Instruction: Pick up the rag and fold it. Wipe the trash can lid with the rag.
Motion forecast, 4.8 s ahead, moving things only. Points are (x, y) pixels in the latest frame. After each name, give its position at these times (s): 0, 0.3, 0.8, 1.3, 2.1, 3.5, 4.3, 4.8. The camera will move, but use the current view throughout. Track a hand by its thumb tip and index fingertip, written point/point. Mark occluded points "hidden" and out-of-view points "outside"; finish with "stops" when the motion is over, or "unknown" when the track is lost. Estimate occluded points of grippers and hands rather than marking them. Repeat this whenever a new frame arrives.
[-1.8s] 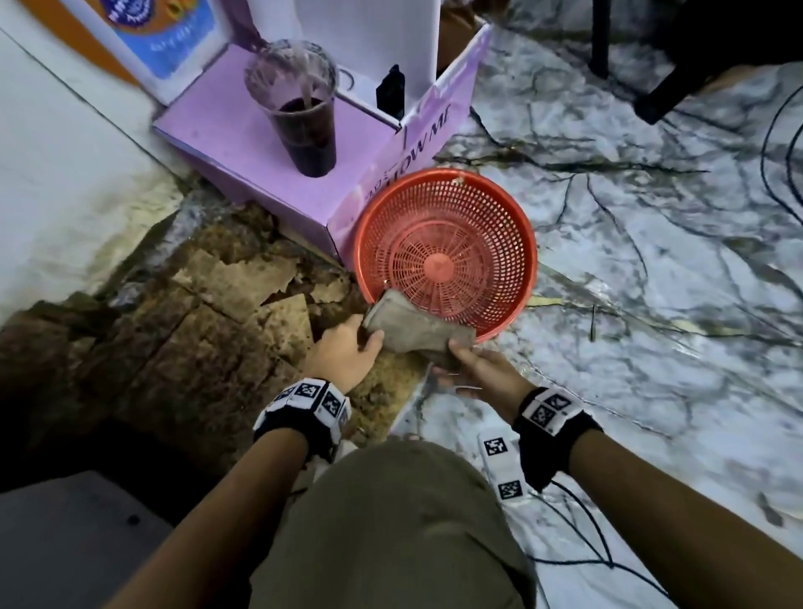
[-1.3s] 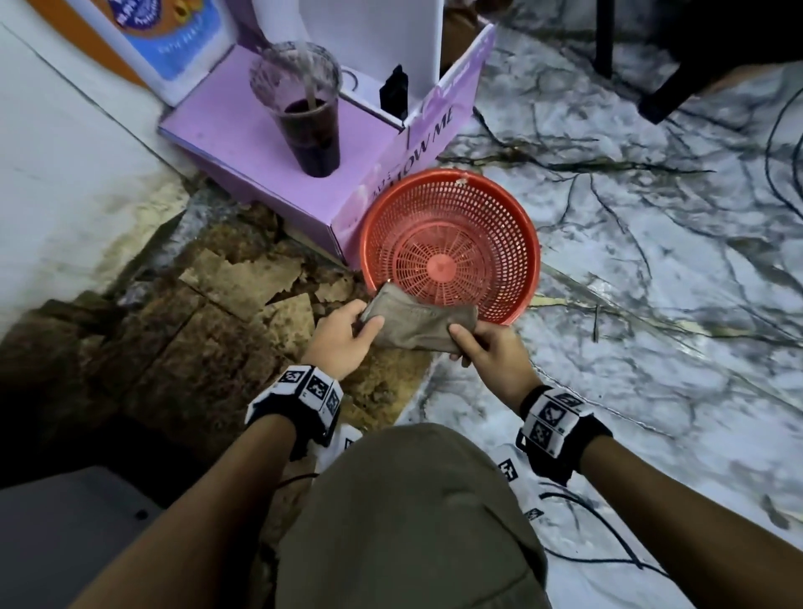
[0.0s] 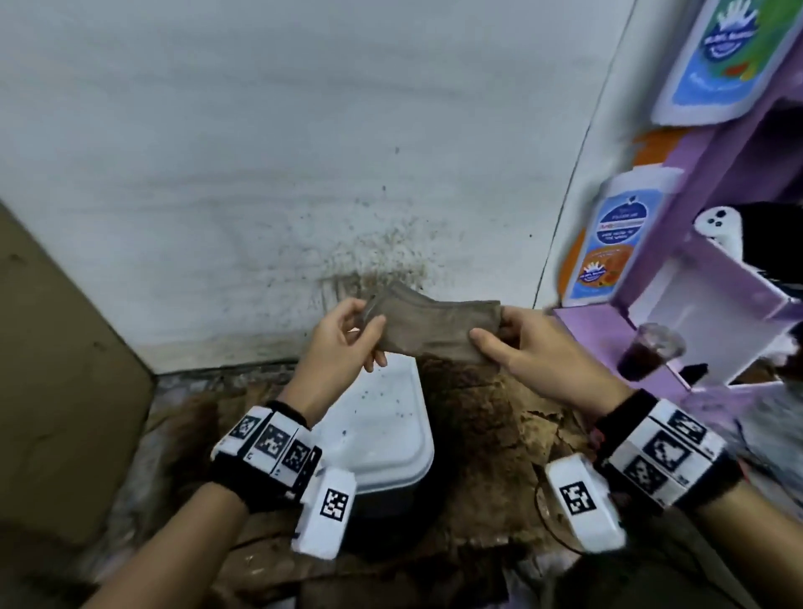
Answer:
gray-brown rag: (430, 325) (393, 380) (393, 413) (381, 406) (386, 408) stops
left hand: (380, 317)/(380, 317) (354, 362)/(354, 361) (381, 367)/(385, 357) (348, 427)/(312, 369) (364, 481)/(306, 392) (366, 480)/(309, 393) (365, 475)/(312, 393) (365, 473)/(311, 392)
right hand: (469, 332)/(467, 331) (426, 396)/(438, 405) (392, 464)/(403, 500) (370, 418)/(385, 381) (386, 428)/(385, 388) (389, 427)/(388, 387) (388, 423)/(386, 380) (386, 418)/(387, 379)

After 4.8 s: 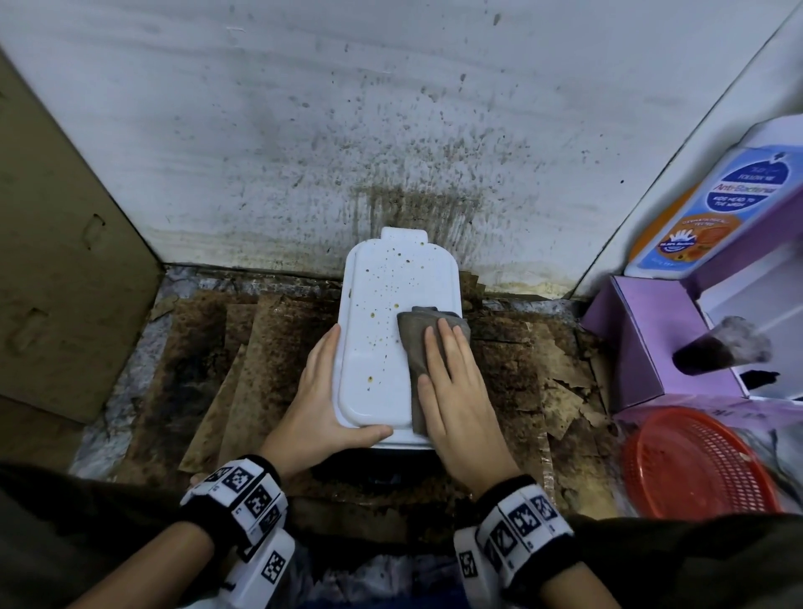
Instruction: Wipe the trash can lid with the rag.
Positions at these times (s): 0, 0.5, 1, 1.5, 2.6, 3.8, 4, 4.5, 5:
gray-brown rag: (429, 362) (431, 331) (431, 343) (430, 365) (430, 365) (432, 291) (433, 273) (435, 299) (431, 350)
right hand: (424, 375)/(432, 328) (429, 348)/(435, 303) (411, 345)/(435, 299) (423, 357)/(439, 310) (423, 353)/(442, 308) (415, 276)/(436, 243) (414, 259)/(433, 227) (420, 289)/(435, 252) (417, 338)/(437, 291)

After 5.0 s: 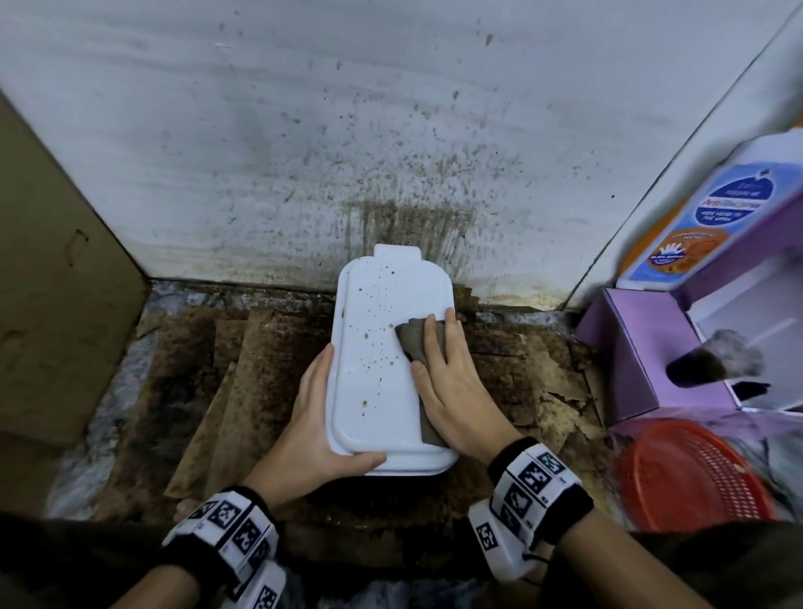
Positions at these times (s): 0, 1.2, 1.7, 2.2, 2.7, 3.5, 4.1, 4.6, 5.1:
gray-brown rag: (428, 373) (444, 315) (443, 337) (443, 296) (451, 362) (452, 313) (452, 348) (450, 290) (425, 348)
right hand: (414, 361)/(433, 312) (436, 296)/(446, 269) (440, 314)/(448, 288) (434, 266)/(430, 250) (455, 335)/(454, 308) (453, 287)/(441, 269) (452, 320)/(443, 297) (451, 267)/(434, 266) (422, 357)/(450, 313)

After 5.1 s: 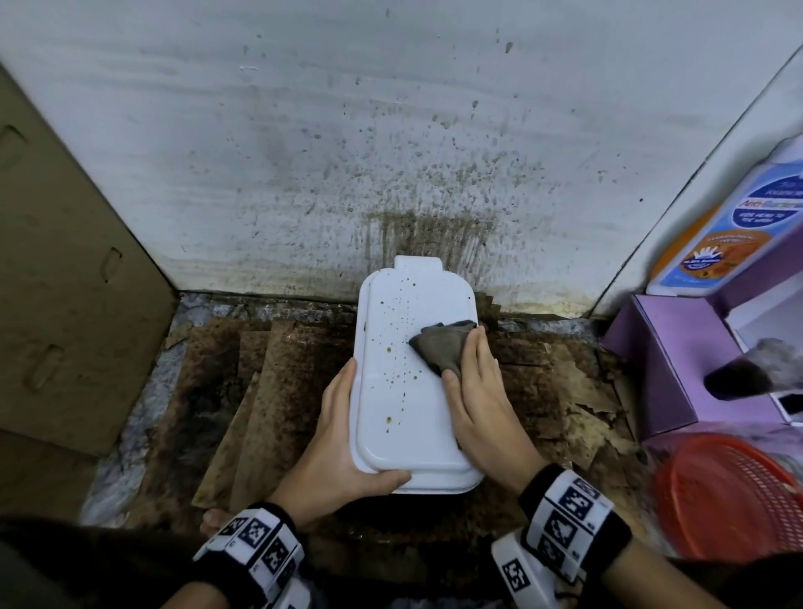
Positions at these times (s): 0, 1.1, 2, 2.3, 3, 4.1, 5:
gray-brown rag: (448, 362) (454, 314) (452, 300) (456, 337) (459, 418) (389, 402) (395, 402)
left hand: (409, 475)/(351, 359) (409, 476)/(349, 358) (407, 474)/(349, 359) (408, 474)/(349, 359) (408, 478)/(349, 360) (396, 503)/(344, 354) (427, 417)/(404, 363)
right hand: (445, 372)/(472, 326) (446, 305)/(449, 270) (444, 295)/(449, 260) (448, 340)/(454, 296) (455, 422)/(459, 362) (361, 396)/(375, 343) (452, 383)/(463, 341)

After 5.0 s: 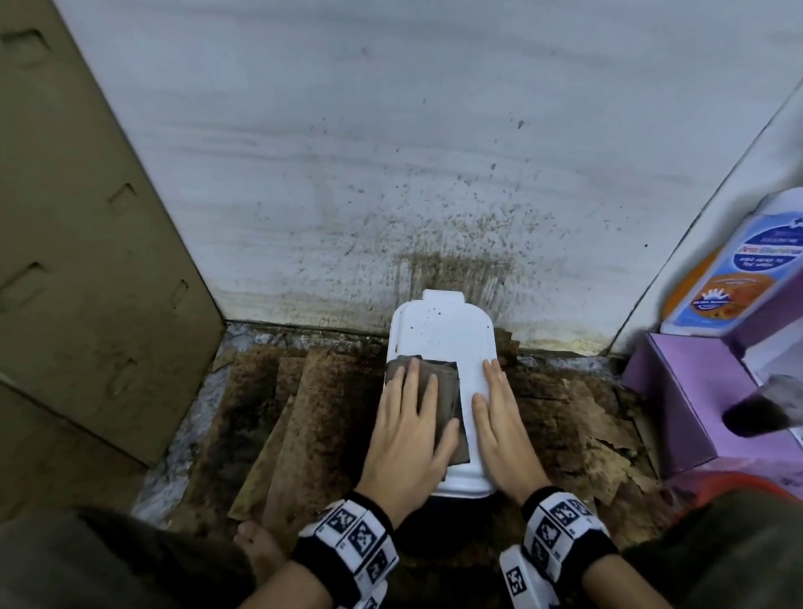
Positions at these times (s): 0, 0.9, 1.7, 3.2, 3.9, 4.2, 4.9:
gray-brown rag: (425, 408) (435, 404) (428, 345) (422, 361) (434, 310) (431, 321) (417, 380)
left hand: (453, 420)/(433, 377) (465, 421)/(415, 361) (453, 354)/(411, 302) (441, 362)/(420, 319) (439, 295)/(437, 278) (442, 317)/(439, 292) (436, 401)/(432, 358)

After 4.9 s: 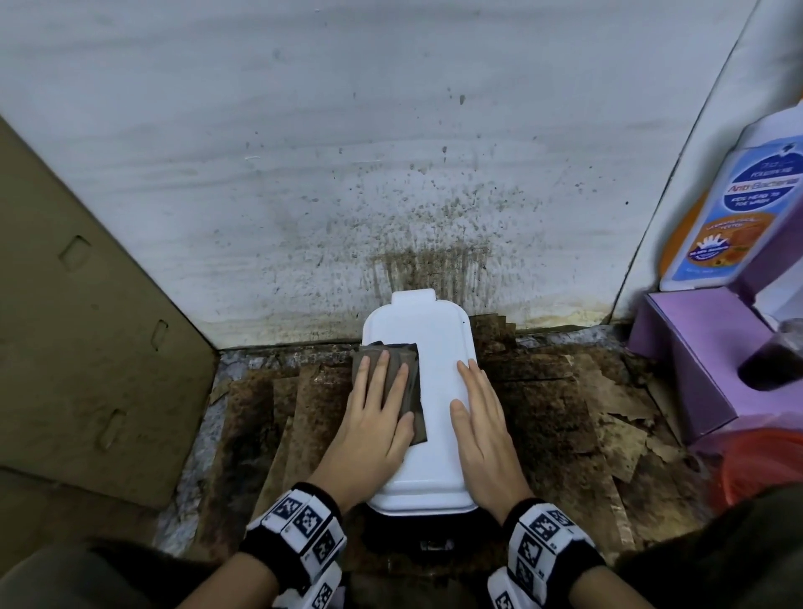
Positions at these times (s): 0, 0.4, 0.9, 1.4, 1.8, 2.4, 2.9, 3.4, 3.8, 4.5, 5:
gray-brown rag: (389, 393) (393, 392) (395, 387) (393, 358) (393, 383) (395, 437) (395, 366) (397, 388) (399, 429) (453, 422) (438, 415)
left hand: (410, 413)/(403, 366) (411, 392)/(379, 354) (411, 388)/(368, 344) (408, 354)/(373, 314) (405, 383)/(371, 339) (404, 439)/(370, 386) (405, 357)/(378, 325) (402, 393)/(381, 350) (412, 440)/(387, 402) (448, 402)/(419, 364) (387, 423)/(377, 385)
right hand: (456, 402)/(458, 363) (456, 401)/(457, 362) (455, 401)/(459, 361) (455, 401)/(458, 362) (455, 403)/(458, 363) (458, 401)/(458, 364) (460, 400)/(459, 365) (462, 399)/(459, 364) (463, 401)/(459, 363) (477, 369)/(487, 340) (404, 428)/(453, 388)

